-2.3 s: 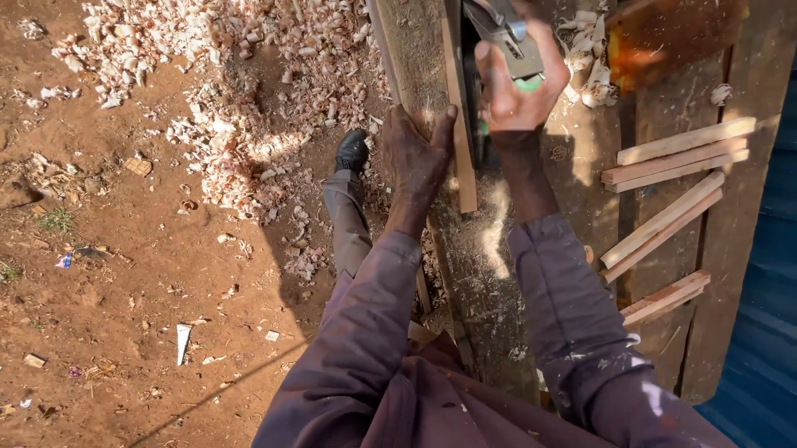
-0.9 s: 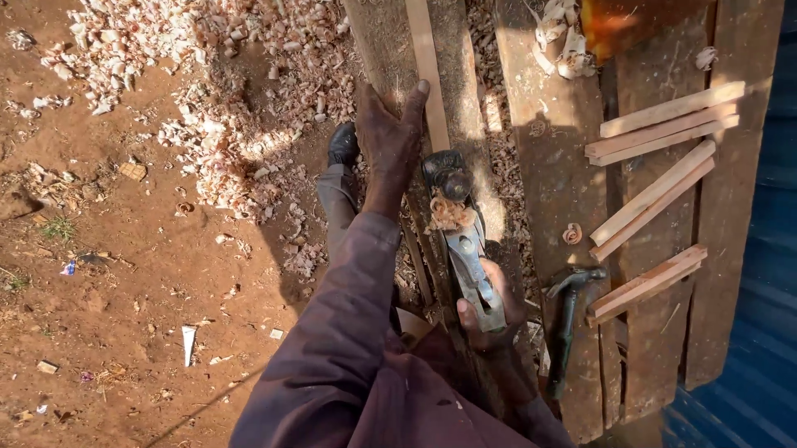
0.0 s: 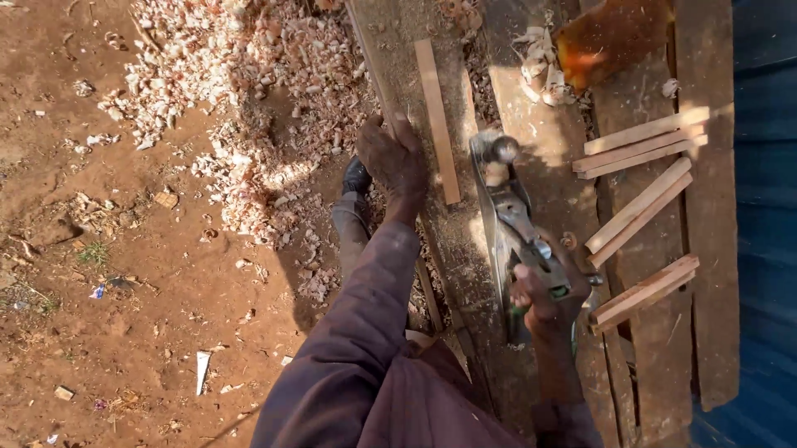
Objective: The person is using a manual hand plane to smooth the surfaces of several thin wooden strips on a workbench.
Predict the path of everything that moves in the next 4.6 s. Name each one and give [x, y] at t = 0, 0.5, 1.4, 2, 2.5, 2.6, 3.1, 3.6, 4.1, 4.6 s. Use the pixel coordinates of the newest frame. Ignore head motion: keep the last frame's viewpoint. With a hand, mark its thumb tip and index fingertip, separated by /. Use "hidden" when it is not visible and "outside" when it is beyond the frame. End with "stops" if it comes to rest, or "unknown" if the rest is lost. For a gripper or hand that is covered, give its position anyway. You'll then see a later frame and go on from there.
metal hand plane: [513, 227] [504, 281] [501, 270] [504, 259] [487, 215] [476, 218] [452, 130] outside [523, 294] [517, 284]
thin wooden strip: [437, 122] [431, 121] [434, 126] [437, 118] [430, 109] [431, 112] [424, 50] [439, 113] [442, 117] [443, 132]
left hand: [394, 111]/[392, 119] [431, 140]/[429, 140] [443, 130]/[419, 108] [448, 109]/[426, 72] [428, 71]/[353, 60] [430, 72]/[354, 64] [386, 71]/[374, 55] [422, 49]/[394, 74] [445, 158]/[464, 144] [434, 105]/[425, 83]
right hand: [520, 264]/[533, 226] [507, 326]/[517, 295] [503, 314]/[517, 284] [507, 309]/[517, 279] [497, 272]/[509, 234] [480, 268]/[497, 234] [457, 161]/[470, 128] [477, 44]/[481, 10] [528, 336]/[538, 306] [518, 326]/[530, 295]

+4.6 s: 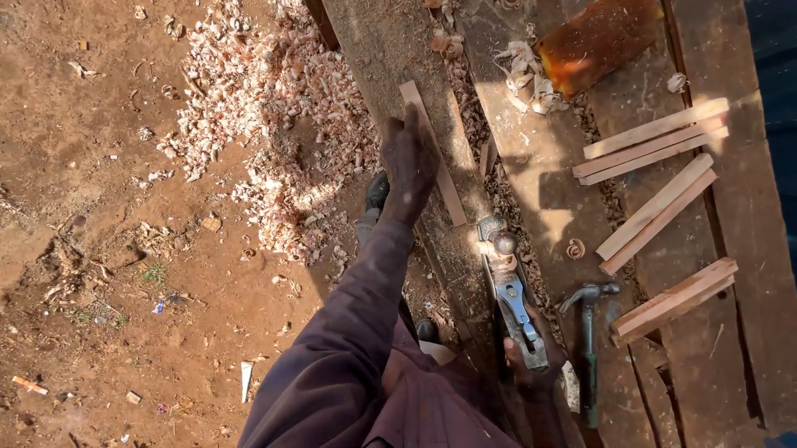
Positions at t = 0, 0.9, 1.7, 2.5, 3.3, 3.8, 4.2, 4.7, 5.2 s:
metal hand plane: [511, 296] [490, 245] [392, 22] [435, 139] [457, 219] [420, 108] [419, 55] [448, 218] [421, 57]
thin wooden strip: [433, 152] [424, 139] [422, 147] hidden [414, 116] [435, 191] [421, 145] [414, 119] [418, 139]
left hand: [423, 128]/[413, 108] [411, 85]/[343, 89] [377, 78]/[374, 95] [385, 82]/[374, 95] [400, 85]/[362, 91] [375, 80]/[372, 97] [398, 80]/[374, 100] [391, 83]/[368, 95] [399, 85]/[376, 101]
right hand: [510, 338]/[525, 307] [499, 298]/[514, 260] [388, 38]/[406, 8] [442, 185]/[453, 154] [463, 258]/[476, 229] [426, 138]/[433, 102] [410, 54]/[428, 77] [450, 264]/[464, 236] [415, 73]/[432, 43]

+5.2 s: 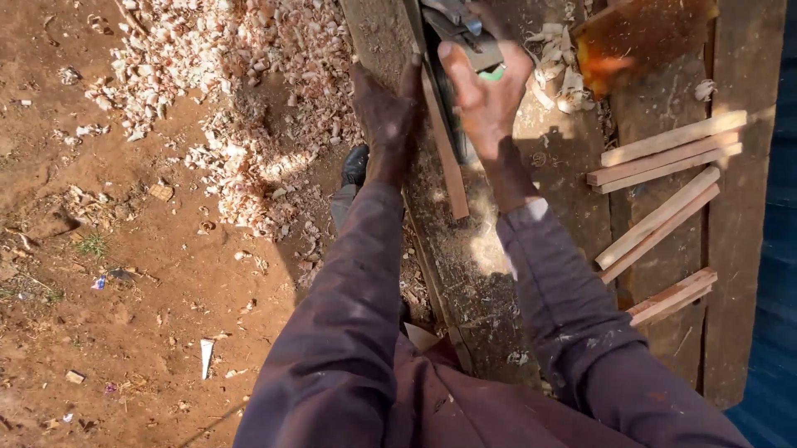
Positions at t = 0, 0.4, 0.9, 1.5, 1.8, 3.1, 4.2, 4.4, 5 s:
metal hand plane: [456, 31] [475, 263] [441, 92] [501, 90] [513, 256] [503, 242] stops
thin wooden strip: [442, 134] [436, 116] [446, 199] [442, 133] [438, 127] [443, 133] [411, 160] [399, 140] [443, 125]
left hand: [419, 61]/[386, 78] [410, 58]/[356, 63] [372, 48]/[382, 58] [385, 62]/[378, 80] [472, 141]/[430, 128] [456, 171]/[425, 143] [380, 183]/[389, 180] [390, 177]/[395, 163] [448, 107]/[426, 77]
right hand: [447, 52]/[472, 15] [477, 308]/[490, 274] [451, 117]/[467, 78] [516, 142]/[528, 93] [518, 296]/[543, 261] [507, 288]/[528, 252] [512, 288]/[533, 250] [513, 289]/[533, 250] [511, 292]/[526, 257]

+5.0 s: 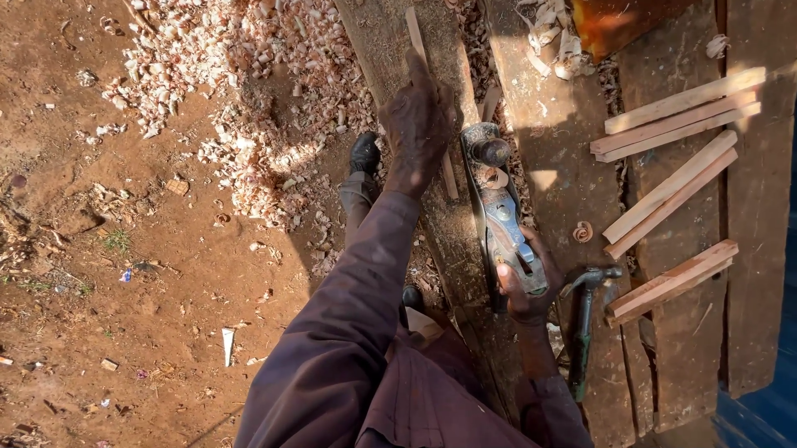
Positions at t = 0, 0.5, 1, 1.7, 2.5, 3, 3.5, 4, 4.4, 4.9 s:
metal hand plane: [501, 212] [502, 208] [507, 213] [445, 115] [465, 205] outside [518, 272] [509, 278] [507, 283] [478, 264]
thin wooden strip: [433, 102] [434, 102] [433, 115] [425, 101] [414, 81] [416, 101] [412, 123] [433, 108] [445, 115] [414, 117]
left hand: [441, 85]/[416, 55] [440, 69]/[415, 54] [471, 206]/[439, 133] [469, 192]/[443, 127] [452, 202]/[429, 127] [457, 203]/[424, 129] [451, 216]/[426, 142] [436, 159]/[425, 146] [446, 140]/[447, 166] [417, 144]/[417, 173]
right hand: [507, 267]/[522, 232] [510, 262]/[525, 224] [520, 258]/[538, 218] [462, 166]/[477, 120] [473, 258]/[483, 223] outside [535, 315]/[549, 269] [521, 322]/[530, 285] [512, 322]/[523, 285] [502, 327]/[493, 302]

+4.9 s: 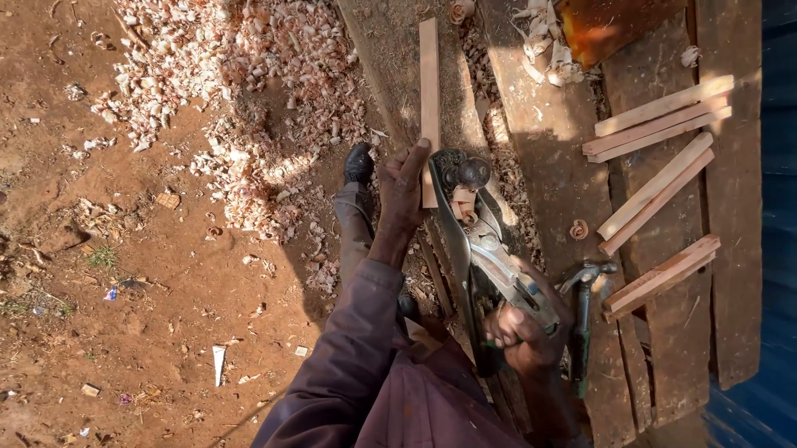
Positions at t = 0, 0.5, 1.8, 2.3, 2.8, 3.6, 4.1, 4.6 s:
metal hand plane: [488, 255] [453, 194] [481, 29] [440, 232] [460, 37] [446, 139] [481, 107] [512, 246]
thin wooden strip: [430, 112] [423, 82] [422, 101] [424, 114] [419, 124] [417, 131] [416, 98] [441, 170]
left hand: [427, 141]/[427, 169] [410, 137]/[419, 162] [411, 134]/[395, 172] [392, 199]/[389, 173] [403, 136]/[425, 169] [397, 153]/[407, 180] [402, 126]/[421, 135] [432, 119]/[431, 129]
right hand: [515, 315]/[504, 291] [484, 244]/[487, 201] [508, 55]/[513, 72] [484, 295]/[471, 242] [492, 71]/[491, 39] [478, 190]/[477, 143] [511, 160]/[516, 116] [521, 291]/[532, 254]

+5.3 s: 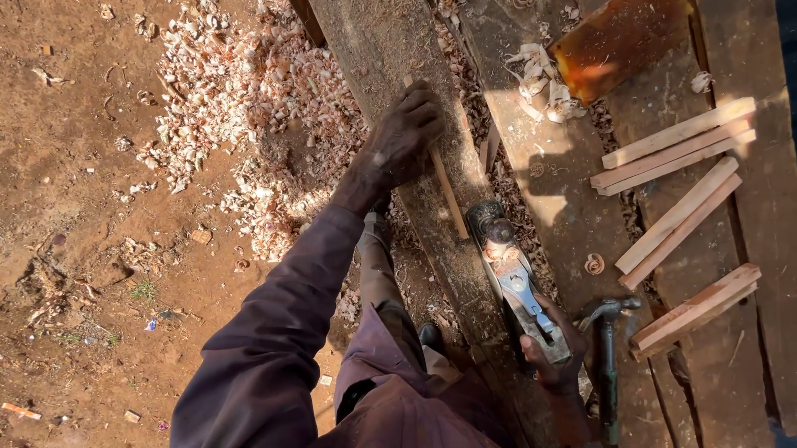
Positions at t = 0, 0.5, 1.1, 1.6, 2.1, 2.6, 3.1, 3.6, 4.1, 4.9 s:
metal hand plane: [518, 286] [518, 289] [497, 296] [432, 76] [471, 219] [450, 165] [440, 133] [468, 235] [428, 95] [461, 217]
thin wooden strip: [436, 159] [437, 159] [435, 153] [443, 174] [421, 116] [421, 117] [421, 119] [422, 120] [445, 207] [416, 113]
left hand: [441, 130]/[444, 126] [473, 249]/[427, 186] [473, 234]/[444, 177] [478, 246]/[447, 177] [474, 240]/[445, 177] [475, 243]/[446, 179] [473, 239]/[450, 179] [472, 247]/[447, 184] [459, 247]/[434, 186] [471, 241]/[446, 181]
right hand: [526, 337]/[539, 298] [528, 339]/[540, 300] [504, 344]/[520, 305] [439, 106]/[450, 66] [483, 254]/[496, 214] [461, 208]/[477, 166] [446, 169]/[459, 132] [475, 285]/[490, 244] [431, 105]/[444, 85] [471, 279]/[491, 224]

